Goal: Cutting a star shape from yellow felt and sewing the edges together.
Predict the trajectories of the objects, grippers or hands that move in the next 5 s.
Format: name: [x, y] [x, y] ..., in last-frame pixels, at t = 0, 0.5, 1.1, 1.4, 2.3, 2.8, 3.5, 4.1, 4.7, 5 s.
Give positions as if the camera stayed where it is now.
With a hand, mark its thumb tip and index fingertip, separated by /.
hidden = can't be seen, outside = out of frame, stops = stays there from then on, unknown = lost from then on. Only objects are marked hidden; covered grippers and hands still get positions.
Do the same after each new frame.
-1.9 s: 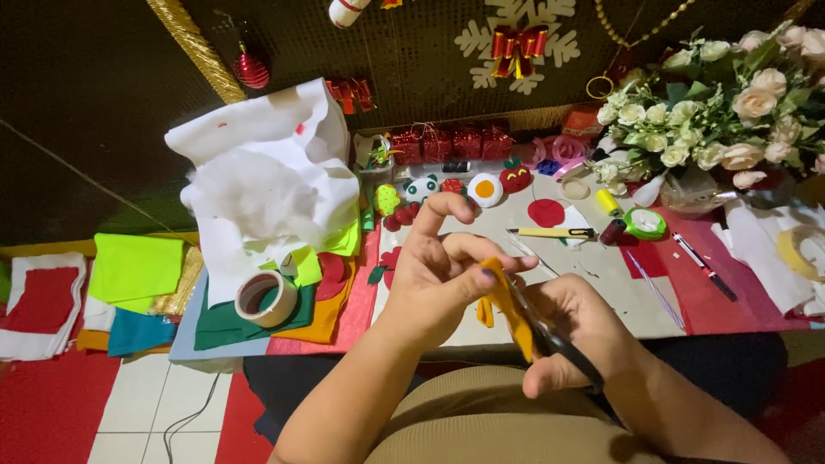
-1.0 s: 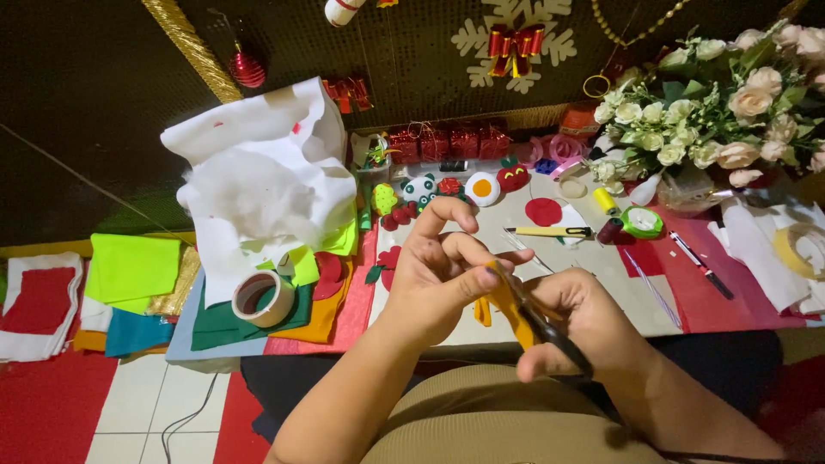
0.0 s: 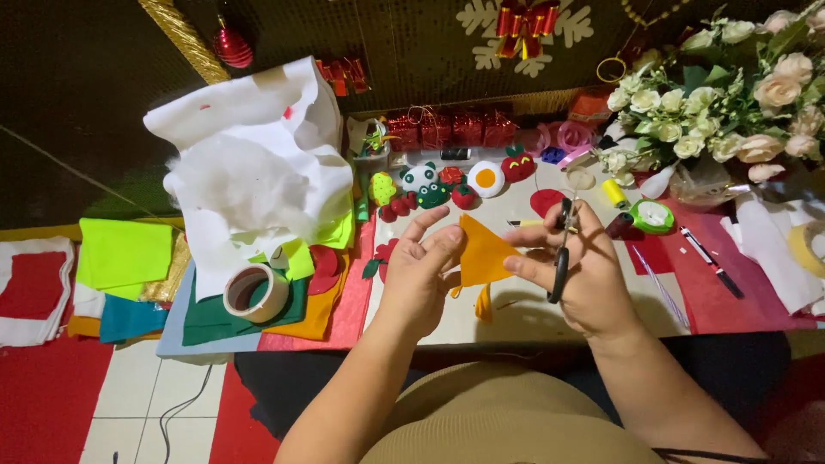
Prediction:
yellow felt piece: [483, 254] [487, 271] [488, 282] [489, 291] [521, 281] [523, 286] [516, 297] [524, 278] [507, 247] [496, 242]
black-handled scissors: [565, 245] [549, 256] [566, 277] [568, 287] [608, 262] [594, 258] [624, 261] [628, 243] [591, 261] [572, 272]
left hand: [454, 232]/[447, 210] [484, 267]/[454, 221] [483, 272]/[456, 227] [480, 272]/[447, 228] [502, 307]/[467, 257] [504, 313]/[483, 265] [494, 311]/[471, 268] [521, 340]/[498, 318] [483, 284]/[488, 243] [478, 283]/[480, 237]
right hand: [502, 261]/[544, 222] [494, 274]/[539, 240] [498, 287]/[554, 252] [495, 301]/[551, 265] [530, 276]/[567, 243] [516, 292]/[554, 248] [545, 271]/[560, 262] [557, 240]/[604, 231] [513, 284]/[576, 235] [498, 294]/[562, 238]

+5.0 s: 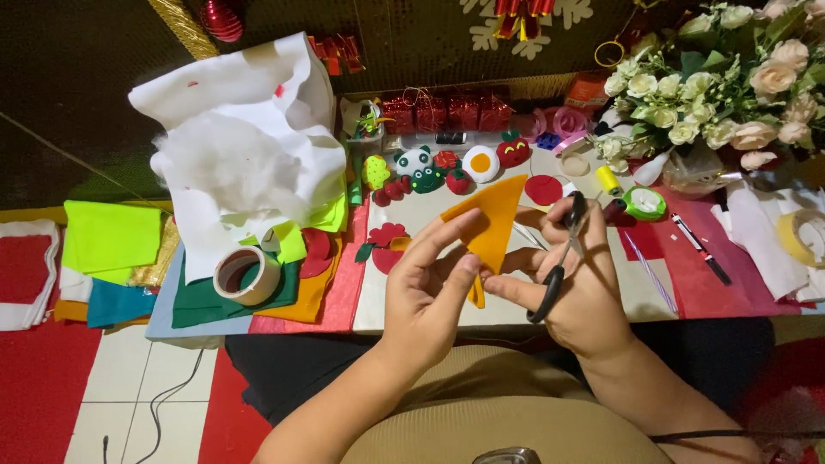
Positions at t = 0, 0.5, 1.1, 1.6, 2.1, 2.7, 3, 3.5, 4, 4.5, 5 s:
yellow felt piece: [492, 219] [461, 210] [472, 230] [479, 252] [475, 241] [471, 245] [470, 248] [478, 220] [475, 220] stops
black-handled scissors: [569, 247] [524, 231] [534, 240] [524, 209] stops
left hand: [474, 259]/[476, 213] [456, 250]/[442, 209] [465, 266]/[454, 223] [468, 284]/[469, 236] [474, 257]/[433, 217] [468, 261]/[467, 225] [468, 266]/[464, 229] [476, 289]/[471, 245] [496, 289]/[475, 215] [482, 283]/[464, 213] [479, 280]/[460, 212]
right hand: [493, 272]/[558, 216] [516, 258]/[531, 213] [532, 272]/[555, 234] [497, 242]/[498, 239] [499, 241]/[504, 248] [501, 242]/[498, 241] [499, 246]/[499, 245] [517, 234]/[518, 238] [506, 244]/[508, 241] [497, 250]/[509, 253] [503, 254]/[513, 254]

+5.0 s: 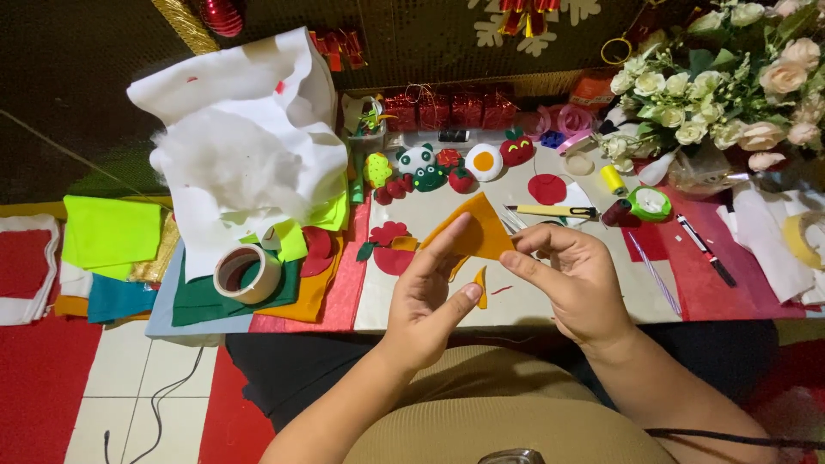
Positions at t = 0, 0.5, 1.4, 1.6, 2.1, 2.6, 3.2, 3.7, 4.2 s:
yellow felt piece: [477, 231] [440, 228] [451, 216] [457, 206] [472, 214] stops
black-handled scissors: [514, 227] [527, 239] [540, 227] [528, 301] [501, 301] [497, 302] [492, 302] [490, 301] [486, 310]
left hand: [480, 286]/[461, 217] [441, 250]/[425, 212] [428, 237]/[432, 195] [423, 237]/[435, 184] [443, 252]/[454, 195] [443, 254]/[450, 196] [449, 261]/[446, 197] [452, 262]/[447, 197] [472, 244]/[449, 197]
right hand: [505, 258]/[515, 259] [537, 259]/[544, 238] [548, 251]/[569, 229] [505, 334]/[511, 299] [484, 321]/[488, 293] [480, 323]/[487, 294] [471, 316]/[495, 298] [470, 307]/[499, 297] [473, 318]/[495, 301]

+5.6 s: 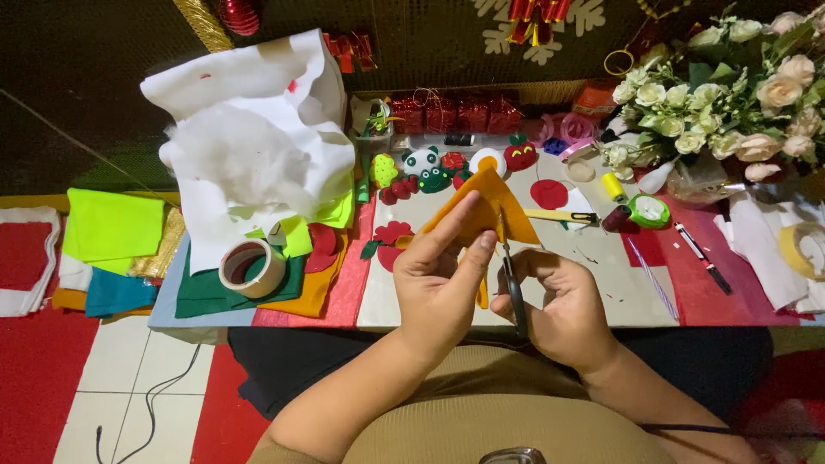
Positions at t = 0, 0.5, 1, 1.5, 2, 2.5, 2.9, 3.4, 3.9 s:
yellow felt piece: [489, 210] [501, 230] [508, 240] [512, 249] [515, 247] [513, 254] [510, 255] [513, 260] [513, 265]
black-handled scissors: [512, 280] [536, 293] [542, 296] [547, 298] [551, 294] [549, 298] [547, 297] [548, 300] [550, 304]
left hand: [493, 240]/[471, 196] [484, 239]/[492, 207] [490, 245]/[503, 214] [502, 251]/[512, 212] [501, 239]/[471, 159] [503, 236]/[478, 168] [500, 234]/[481, 168] [500, 232]/[482, 175] [505, 234]/[486, 178]
right hand: [481, 296]/[499, 293] [514, 325]/[535, 307] [529, 327]/[542, 315] [537, 336]/[540, 312] [532, 331]/[554, 310] [539, 338]/[541, 303] [522, 330]/[548, 314] [535, 343]/[538, 303] [528, 334]/[549, 305]

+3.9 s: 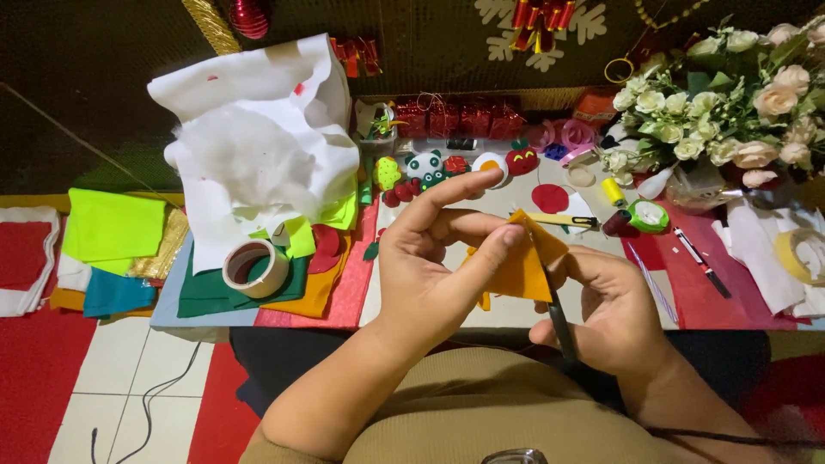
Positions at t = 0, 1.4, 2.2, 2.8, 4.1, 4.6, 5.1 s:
yellow felt piece: [521, 262] [511, 250] [526, 214] [532, 256] [526, 231] stops
black-handled scissors: [554, 302] [542, 260] [542, 305] [649, 219] [668, 250] [685, 254] [681, 256]
left hand: [513, 231]/[494, 177] [504, 215]/[487, 167] [506, 236]/[462, 185] [520, 261]/[493, 189] [519, 253]/[517, 207] [481, 242]/[489, 202] [503, 255]/[519, 222]
right hand: [534, 331]/[553, 304] [520, 291]/[542, 292] [523, 259]/[567, 285] [560, 268]/[583, 241] [561, 246]/[575, 259] [577, 241]/[629, 230] [564, 247]/[597, 250]

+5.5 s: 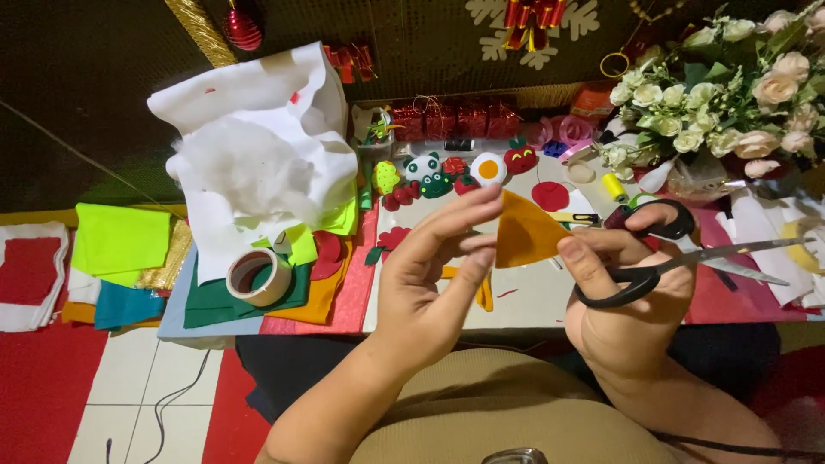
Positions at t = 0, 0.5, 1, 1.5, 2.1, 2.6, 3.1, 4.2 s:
yellow felt piece: [525, 232] [525, 232] [497, 225] [521, 244] stops
black-handled scissors: [681, 255] [681, 258] [599, 332] [567, 315] [564, 313] [559, 310] stops
left hand: [487, 252]/[494, 210] [503, 264]/[503, 236] [475, 246]/[479, 202] [500, 261]/[506, 217] [503, 262]/[510, 216] [504, 262]/[508, 210] [503, 260]/[506, 212] [503, 266]/[501, 211]
right hand: [563, 248]/[583, 257] [564, 244]/[605, 243] [575, 370]/[578, 340] [544, 346]/[563, 338] [539, 346]/[546, 326] [536, 342]/[547, 326] [530, 338]/[548, 327] [528, 339]/[552, 329]

